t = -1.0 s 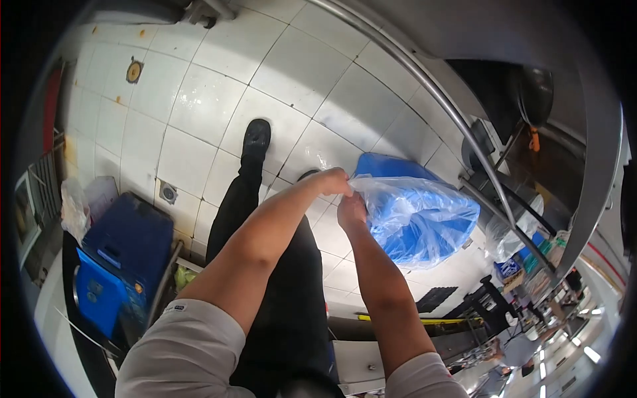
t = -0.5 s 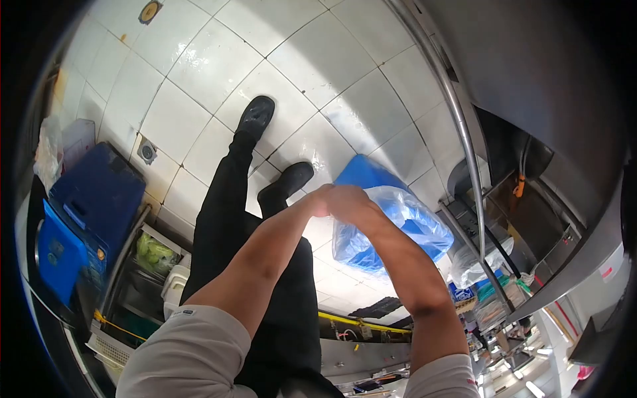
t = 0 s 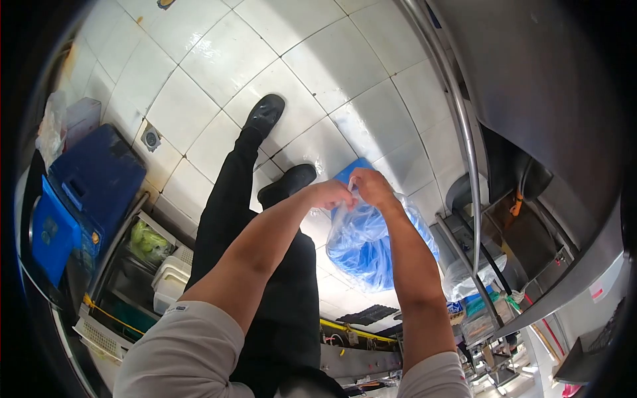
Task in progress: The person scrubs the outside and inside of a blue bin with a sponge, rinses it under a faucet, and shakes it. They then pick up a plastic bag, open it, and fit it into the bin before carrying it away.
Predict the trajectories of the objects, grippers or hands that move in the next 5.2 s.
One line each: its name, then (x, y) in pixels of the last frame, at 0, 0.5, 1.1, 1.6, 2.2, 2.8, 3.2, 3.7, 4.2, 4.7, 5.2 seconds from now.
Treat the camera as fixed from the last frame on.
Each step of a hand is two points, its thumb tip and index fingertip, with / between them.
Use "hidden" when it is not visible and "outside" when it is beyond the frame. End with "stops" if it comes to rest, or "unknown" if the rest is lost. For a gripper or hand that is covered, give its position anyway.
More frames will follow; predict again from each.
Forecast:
clear plastic bag: (374, 241) (370, 240) (365, 237) (362, 234) (362, 236) (356, 234) (357, 234) (355, 232) (357, 233) (381, 244) (393, 266)
left hand: (352, 198)/(353, 200) (358, 182)/(356, 179) (349, 172)/(348, 176) (348, 167)/(348, 168) (338, 185)/(333, 186) (356, 175)/(357, 173) (348, 171)/(347, 167) (343, 163)/(353, 169) (339, 179)/(341, 178) (350, 217)/(346, 187) (374, 241)/(376, 204)
right hand: (357, 177)/(355, 179) (361, 175)/(362, 173) (350, 190)/(350, 180) (367, 160)/(371, 161) (377, 170)/(380, 169) (353, 163)/(351, 167) (356, 167)/(355, 170) (346, 169)/(351, 167) (371, 169)/(371, 167) (400, 214)/(406, 206) (313, 307)/(313, 301)

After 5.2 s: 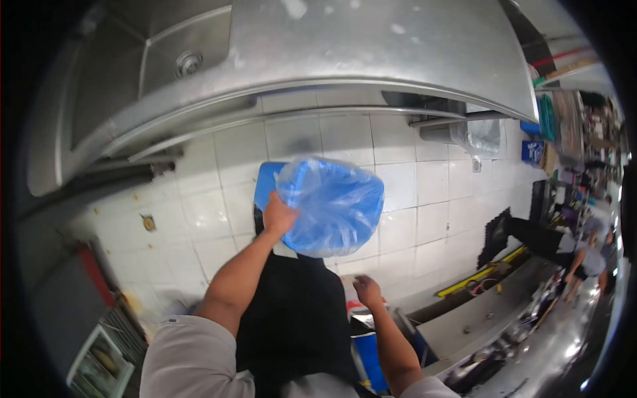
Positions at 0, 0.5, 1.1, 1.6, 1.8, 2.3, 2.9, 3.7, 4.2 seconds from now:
blue plastic bin: (322, 205) (315, 235) (411, 256) (499, 233) (518, 232) (538, 205) (554, 199) (560, 155) (573, 102)
clear plastic bag: (330, 206) (349, 264) (454, 290) (526, 257) (562, 266) (575, 226) (582, 199) (580, 145) (591, 105)
left hand: (299, 209)/(278, 196) (307, 247)/(288, 213) (500, 348)/(516, 301) (549, 257)/(549, 241) (570, 241)/(565, 232) (600, 193)/(594, 190) (580, 149)/(574, 153) (513, 130)/(510, 130) (569, 100)/(566, 96)
right hand: (354, 280)/(355, 276) (344, 280)/(345, 271) (422, 228)/(432, 221) (492, 269)/(488, 262) (499, 290)/(492, 286) (545, 278)/(542, 262) (583, 248)/(580, 239) (586, 156)/(582, 153) (592, 114)/(590, 114)

